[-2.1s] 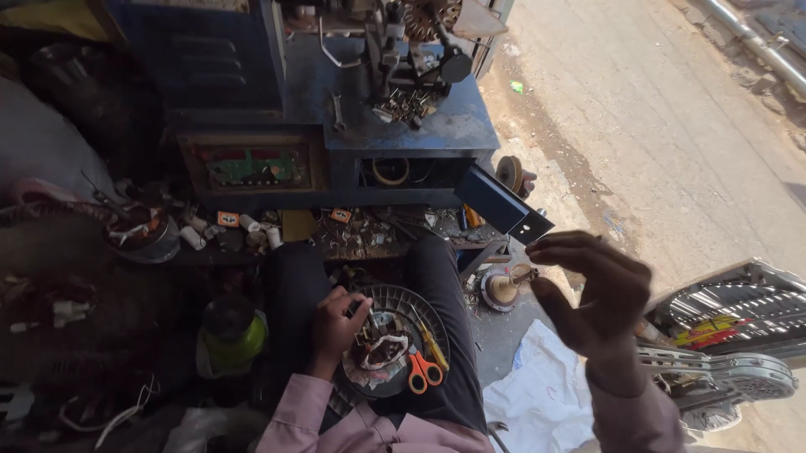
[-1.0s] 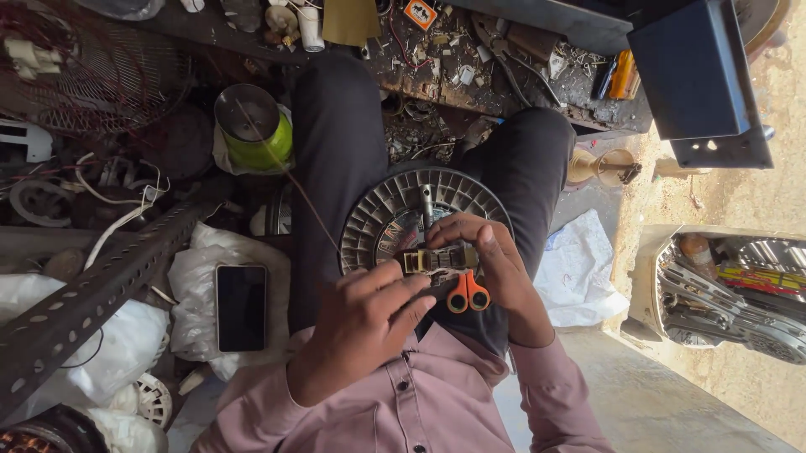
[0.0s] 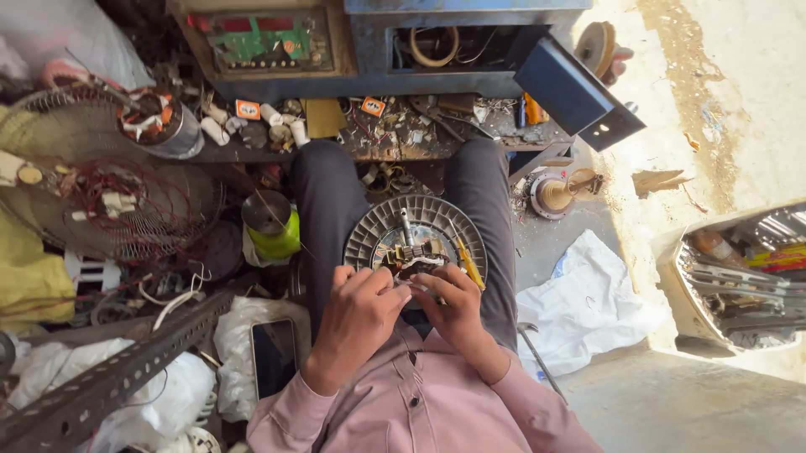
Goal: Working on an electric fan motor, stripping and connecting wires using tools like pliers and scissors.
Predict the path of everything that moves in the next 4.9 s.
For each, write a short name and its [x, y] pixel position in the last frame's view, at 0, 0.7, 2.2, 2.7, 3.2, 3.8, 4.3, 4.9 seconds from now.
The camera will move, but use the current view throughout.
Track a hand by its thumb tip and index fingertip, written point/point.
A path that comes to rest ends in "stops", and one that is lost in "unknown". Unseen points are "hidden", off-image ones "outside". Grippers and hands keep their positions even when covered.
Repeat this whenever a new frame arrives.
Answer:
thin copper wire: [292, 234] [347, 169] [310, 183] [307, 182] [311, 183] [303, 231] [313, 254] hidden
left hand: [407, 295]/[405, 292] [430, 212]/[423, 205] [403, 226]/[393, 224] [402, 229]/[391, 228] [401, 228]/[392, 226] [406, 283]/[401, 270] [410, 302]/[407, 293] [435, 226]/[424, 220]
right hand: [412, 291]/[413, 275] [439, 259]/[437, 263] [424, 264]/[423, 237] [428, 265]/[428, 243] [445, 243]/[435, 221] [428, 221]/[414, 247] [423, 281]/[414, 268] [436, 265]/[434, 267]

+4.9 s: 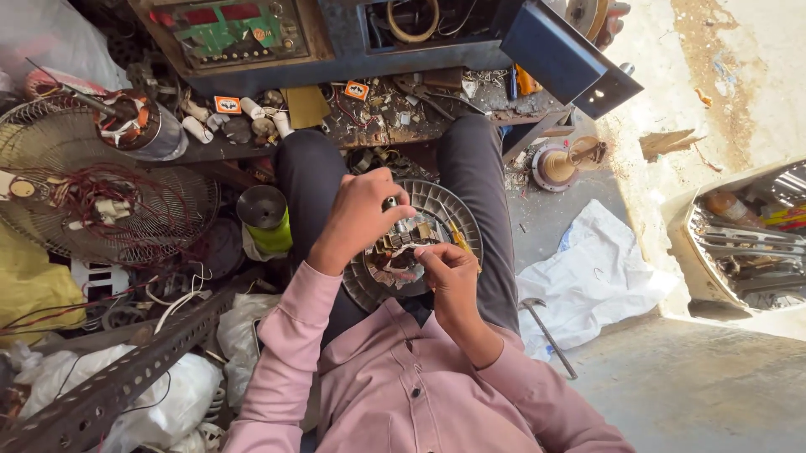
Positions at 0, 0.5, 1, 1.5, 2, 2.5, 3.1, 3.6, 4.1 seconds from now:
thin copper wire: hidden hidden [291, 248] [296, 246] hidden hidden [287, 211] hidden hidden
left hand: [416, 211]/[404, 205] [374, 209]/[360, 213] [398, 291]/[390, 263] [408, 296]/[402, 274] [404, 258]/[404, 256] [396, 211]/[385, 206] [393, 269]/[387, 261] [391, 264]/[388, 260] [417, 231]/[411, 233]
right hand: [422, 251]/[421, 253] [429, 198]/[402, 214] [411, 210]/[402, 227] [420, 210]/[402, 213] [412, 272]/[412, 266] [434, 240]/[432, 241] [416, 205]/[400, 229] [402, 272]/[405, 258] [415, 259]/[415, 257]

